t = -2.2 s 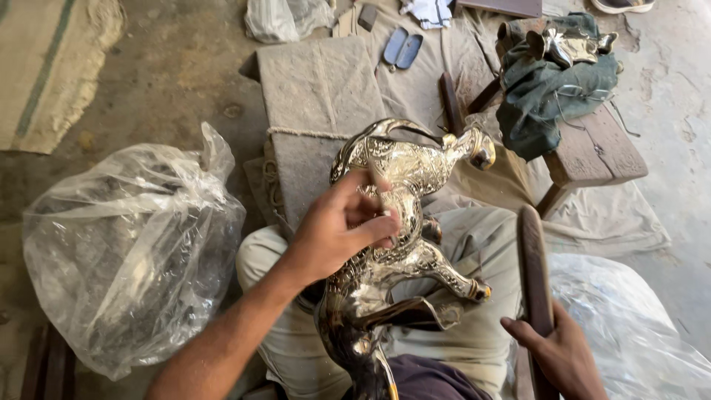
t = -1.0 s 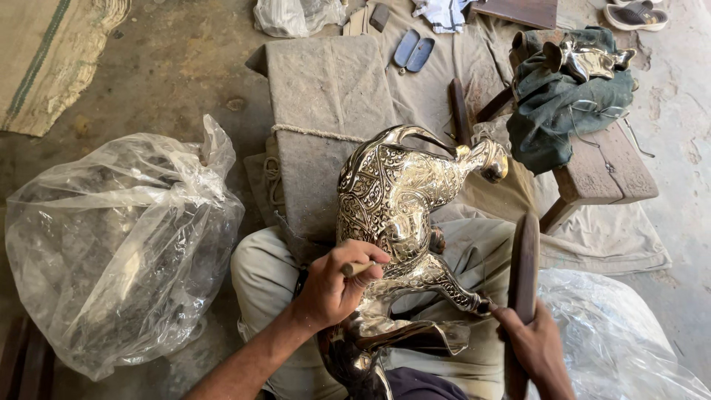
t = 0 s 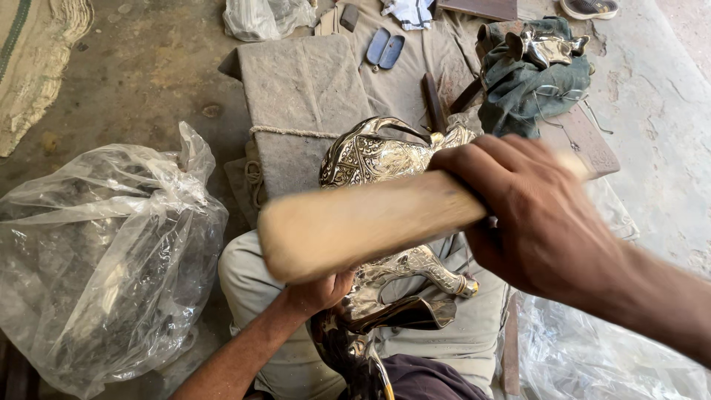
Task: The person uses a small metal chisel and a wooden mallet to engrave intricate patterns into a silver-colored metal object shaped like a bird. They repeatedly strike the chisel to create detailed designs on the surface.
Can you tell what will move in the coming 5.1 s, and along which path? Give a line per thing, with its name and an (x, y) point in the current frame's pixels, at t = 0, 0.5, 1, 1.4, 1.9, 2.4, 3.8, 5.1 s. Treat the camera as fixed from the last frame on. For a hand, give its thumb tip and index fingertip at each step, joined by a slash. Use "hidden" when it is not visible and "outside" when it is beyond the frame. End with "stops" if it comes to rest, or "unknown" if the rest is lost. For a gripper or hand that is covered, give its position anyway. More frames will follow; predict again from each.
flat wooden mallet stick: (428, 207) (430, 207) (424, 197) (506, 180) (512, 185) (516, 189) (431, 252) (511, 258)
large engraved silver animal figurine: (372, 242) (370, 244) (369, 246) (371, 243) (372, 244) (373, 246) (373, 235) (419, 206)
left hand: (363, 257)/(358, 239) (363, 258)/(352, 239) (364, 260)/(359, 242) (363, 260)/(361, 241) (365, 265)/(360, 245) (366, 266)/(362, 245) (356, 272)/(346, 257) (408, 191)/(392, 165)
right hand: (463, 196)/(443, 167) (470, 195)/(450, 172) (465, 197)/(450, 173) (470, 193)/(453, 173) (477, 198)/(462, 179) (474, 196)/(461, 180) (439, 241)/(438, 212) (487, 265)/(490, 273)

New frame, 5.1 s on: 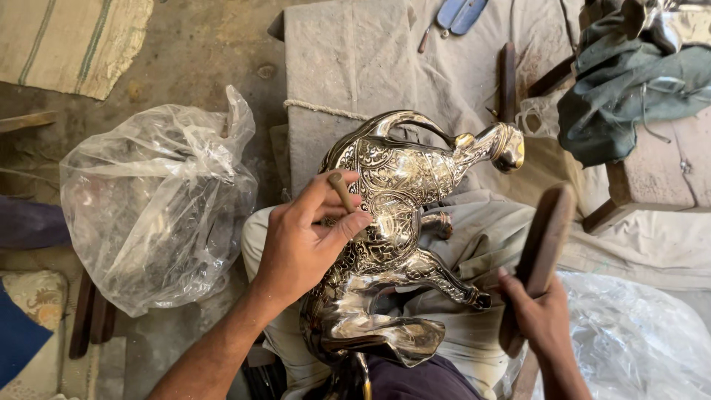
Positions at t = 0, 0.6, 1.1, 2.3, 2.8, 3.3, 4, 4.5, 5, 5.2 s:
small metal chisel: (344, 196) (399, 218) (404, 223) (337, 254) (338, 254) (338, 253) hidden hidden hidden hidden
flat wooden mallet stick: (537, 270) (526, 235) (544, 217) (535, 226) (469, 217) (423, 209) (431, 237) (471, 235) (468, 220) (468, 205)
large engraved silver animal figurine: (378, 233) (357, 246) (354, 252) (360, 251) (362, 259) (360, 262) (357, 260) (358, 260) (353, 264) (351, 264)
left hand: (365, 217)/(353, 181) (393, 248)/(400, 205) (395, 252)/(401, 215) (360, 262)/(344, 240) (357, 262)/(347, 249) (353, 262)/(346, 250) (357, 266)/(353, 256) (358, 267)/(356, 252) (342, 260)/(331, 240) (346, 263)/(335, 244)
right hand: (503, 275)/(509, 281) (503, 279)/(521, 250) (523, 263)/(531, 225) (539, 247)/(548, 211) (469, 209)/(444, 177) (473, 219)/(454, 192) (470, 224)/(468, 204) (482, 230)/(461, 203) (496, 221)/(475, 184) (482, 207)/(466, 176)

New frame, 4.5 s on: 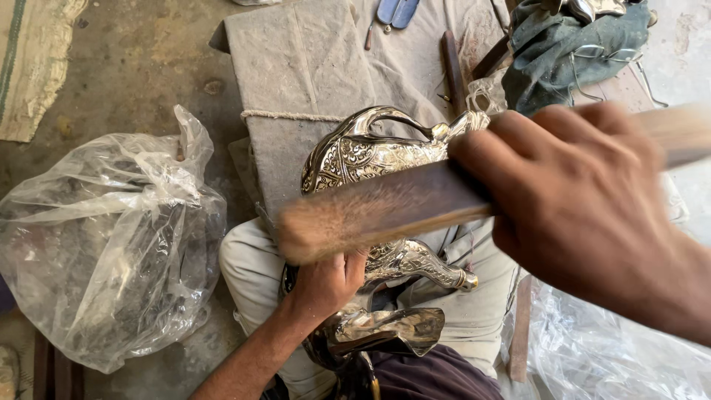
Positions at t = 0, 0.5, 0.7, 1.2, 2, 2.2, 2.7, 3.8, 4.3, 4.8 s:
small metal chisel: hidden hidden hidden hidden hidden (344, 227) hidden (348, 213) (348, 222) (332, 224)
flat wooden mallet stick: (489, 182) (482, 173) (482, 157) (400, 164) (472, 154) (424, 160) (477, 147) (435, 161) (487, 163) (435, 125)
large engraved silver animal figurine: (367, 233) (367, 232) (364, 233) (364, 232) (355, 235) (356, 236) (357, 233) (356, 230) (348, 235) (349, 234)
left hand: (368, 239)/(364, 226) (358, 229)/(345, 210) (361, 232)/(348, 216) (360, 234)/(353, 223) (362, 235)/(351, 218) (360, 233)/(353, 225) (362, 232)/(350, 218) (361, 230)/(355, 217) (357, 226)/(354, 215) (353, 230)/(341, 224)
right hand: (498, 177)/(479, 153) (507, 170)/(488, 137) (495, 158)/(481, 129) (450, 158)/(434, 131) (460, 145)/(434, 132) (448, 151)/(433, 117) (473, 147)/(453, 132) (466, 168)/(469, 144) (503, 163)/(497, 140) (442, 161)/(439, 103)

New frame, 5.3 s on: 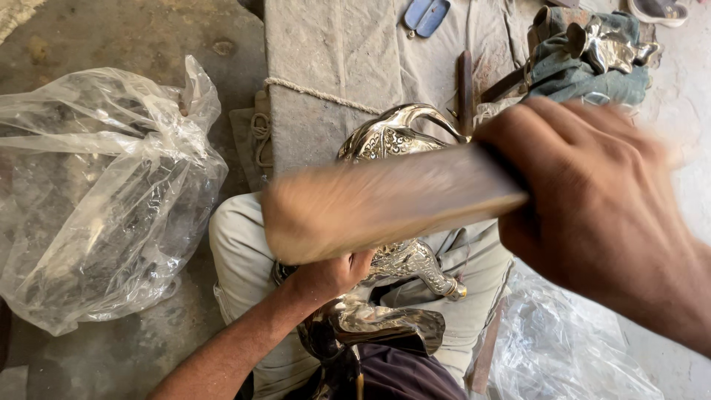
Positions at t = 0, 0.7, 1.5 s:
flat wooden mallet stick: (467, 187) (526, 215) (476, 265)
left hand: (379, 236)/(375, 212) (369, 222)/(367, 211) (327, 201)/(311, 184)
right hand: (507, 173)/(496, 144) (525, 215)/(526, 197) (483, 270)/(484, 239)

